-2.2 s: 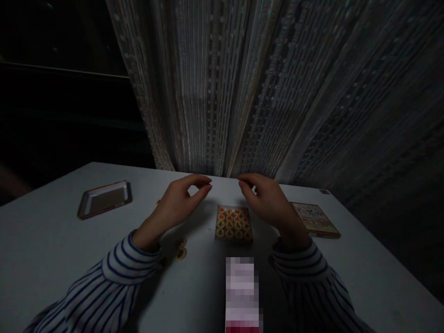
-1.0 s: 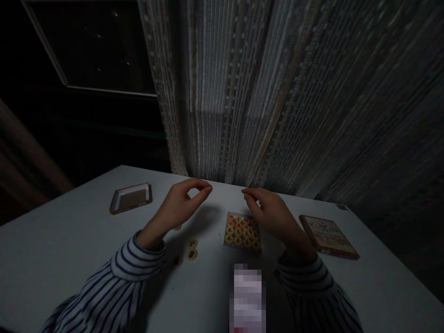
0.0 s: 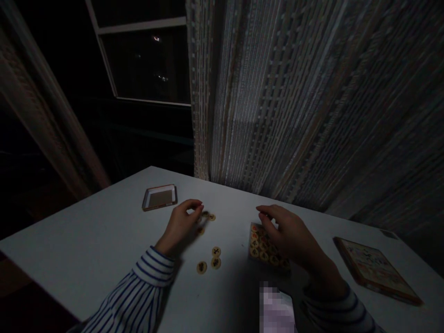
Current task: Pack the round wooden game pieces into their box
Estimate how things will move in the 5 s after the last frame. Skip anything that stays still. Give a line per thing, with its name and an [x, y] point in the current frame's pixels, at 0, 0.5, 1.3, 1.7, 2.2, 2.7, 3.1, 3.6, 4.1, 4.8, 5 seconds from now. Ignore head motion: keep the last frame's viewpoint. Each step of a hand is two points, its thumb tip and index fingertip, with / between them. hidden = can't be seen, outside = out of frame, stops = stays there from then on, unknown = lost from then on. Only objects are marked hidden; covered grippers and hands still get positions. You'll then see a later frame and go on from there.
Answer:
round wooden game piece: hidden hidden [200, 211] [207, 213] [216, 218] [223, 224] [224, 223] [225, 220] [242, 228] [274, 233] [281, 233]
left hand: [204, 205]/[203, 205] [199, 217]/[200, 208] [202, 214]/[201, 205] [209, 216]/[206, 207] [218, 224]/[214, 213] [225, 232]/[223, 218] [223, 231]/[224, 216] [222, 222]/[225, 216] [240, 230]/[241, 222] [273, 232]/[276, 228] [268, 233]/[271, 231]
right hand: [262, 215]/[254, 209] [234, 211]/[228, 206] [242, 211]/[236, 206] [241, 213]/[235, 208] [233, 217]/[227, 218] [228, 222]/[224, 228] [228, 221]/[225, 226] [230, 218]/[221, 221] [246, 237]/[240, 224] [276, 241]/[270, 229] [283, 241]/[277, 228]

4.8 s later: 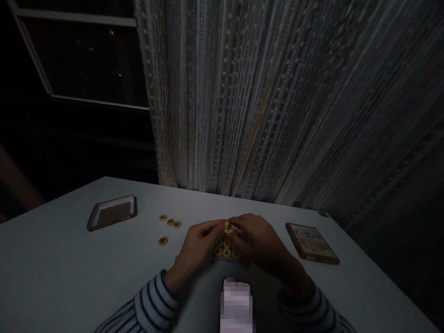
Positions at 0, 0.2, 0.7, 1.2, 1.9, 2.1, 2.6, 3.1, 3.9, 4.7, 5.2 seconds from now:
round wooden game piece: [228, 228] [236, 227] [243, 226] [244, 225] [245, 233] [245, 234] [245, 235] [244, 235] [244, 236] [242, 240] hidden
left hand: [226, 226]/[231, 223] [225, 228]/[229, 226] [218, 245]/[222, 238] [217, 248]/[220, 243] stops
right hand: [230, 235]/[226, 225] [237, 234]/[233, 223] [244, 231]/[239, 223] [245, 230]/[240, 222] [245, 238]/[243, 233] [246, 238]/[243, 234] [246, 238]/[242, 234] [247, 239]/[242, 236] [247, 239]/[242, 237] [247, 245]/[239, 242] [247, 247]/[240, 245]

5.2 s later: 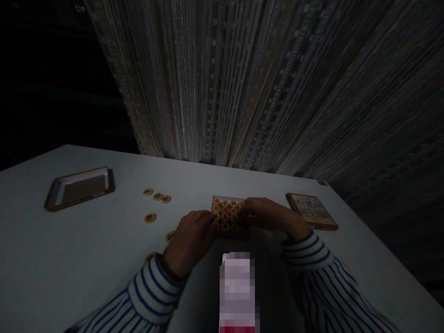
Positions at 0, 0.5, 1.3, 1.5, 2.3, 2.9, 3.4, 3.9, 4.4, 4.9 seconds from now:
round wooden game piece: [150, 217] [150, 217] [150, 217] [150, 217] [150, 217] [150, 217] [151, 217] [156, 220] [156, 218] [161, 215]
left hand: [215, 225]/[217, 218] [215, 225]/[217, 218] [198, 208]/[200, 208] [178, 205]/[179, 204] [132, 239]/[137, 238] [126, 234]/[134, 230] [138, 220]/[142, 212] [151, 223]/[151, 214] [152, 218]/[151, 212] [165, 215]/[161, 205]
right hand: [247, 220]/[239, 218] [249, 220]/[240, 219] [264, 196]/[253, 193] [273, 212]/[262, 208] [263, 230]/[256, 227] [248, 229]/[242, 223] [221, 208]/[211, 202] [212, 201]/[203, 198] [211, 205]/[204, 200] [218, 203]/[208, 198]

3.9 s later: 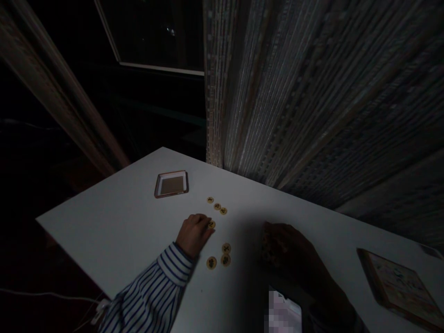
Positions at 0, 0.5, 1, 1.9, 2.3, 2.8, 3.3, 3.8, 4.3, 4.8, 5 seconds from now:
round wooden game piece: [212, 224] [214, 224] [221, 227] [251, 229] [271, 227] [286, 226] [297, 223] [296, 224] [297, 231] [295, 236] [295, 237]
left hand: [212, 229]/[212, 221] [216, 228]/[215, 221] [230, 234]/[225, 221] [262, 229]/[254, 226] [282, 228]/[278, 223] [297, 225]/[290, 222] [310, 223]/[302, 219] [307, 223]/[302, 221] [290, 221]/[289, 219] [278, 221]/[275, 215] [276, 223]/[273, 216]
right hand: [273, 237]/[262, 228] [271, 240]/[263, 231] [279, 241]/[268, 231] [289, 241]/[279, 230] [291, 241]/[281, 231] [305, 236]/[295, 229] [312, 235]/[306, 222] [307, 234]/[303, 221] [304, 240]/[298, 230] [304, 245]/[296, 238] [301, 244]/[292, 234]

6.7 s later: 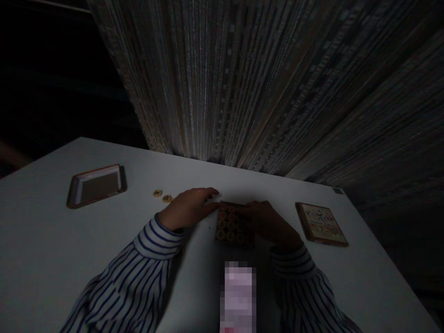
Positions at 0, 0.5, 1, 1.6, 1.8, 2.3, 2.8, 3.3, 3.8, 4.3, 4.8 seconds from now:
round wooden game piece: hidden hidden hidden hidden hidden hidden [174, 201] [180, 195] [185, 188] [201, 185] [208, 192]
left hand: [219, 204]/[219, 195] [219, 203]/[218, 194] [211, 193]/[213, 195] [200, 180]/[201, 183] [191, 178]/[191, 180] [172, 188]/[175, 187] [171, 202]/[174, 198] [173, 202]/[176, 201] [184, 192]/[188, 186] [199, 190]/[203, 181] [206, 197]/[215, 186]
right hand: [243, 219]/[237, 217] [243, 220]/[237, 217] [246, 211]/[244, 212] [254, 196]/[249, 195] [253, 191]/[248, 190] [227, 191]/[223, 189] [221, 198]/[216, 195] [222, 200]/[216, 195] [223, 200]/[217, 195] [224, 199]/[218, 195] [223, 195]/[219, 191]

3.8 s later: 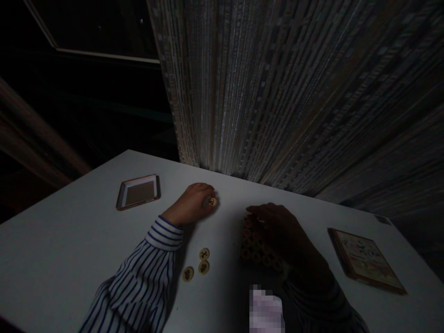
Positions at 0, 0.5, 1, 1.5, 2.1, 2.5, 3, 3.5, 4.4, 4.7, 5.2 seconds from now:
round wooden game piece: [213, 201] [231, 201] [238, 208] [242, 210] [241, 205] [241, 206] [245, 208] [245, 209] [252, 211] [258, 213] [262, 220]
left hand: [212, 205]/[216, 199] [231, 206]/[234, 196] [238, 214]/[245, 203] [240, 218]/[243, 205] [245, 209]/[243, 203] [241, 204]/[243, 202] [242, 206]/[248, 200] [243, 205]/[244, 205] [240, 203]/[239, 200] [241, 205]/[240, 201] [240, 208]/[239, 203]
right hand: [252, 217]/[245, 211] [253, 217]/[246, 212] [255, 213]/[249, 208] [252, 217]/[248, 214] [253, 214]/[247, 213] [253, 213]/[249, 213] [253, 213]/[248, 210] [248, 216]/[246, 208] [255, 216]/[252, 212] [259, 219]/[255, 209] [262, 228]/[259, 225]

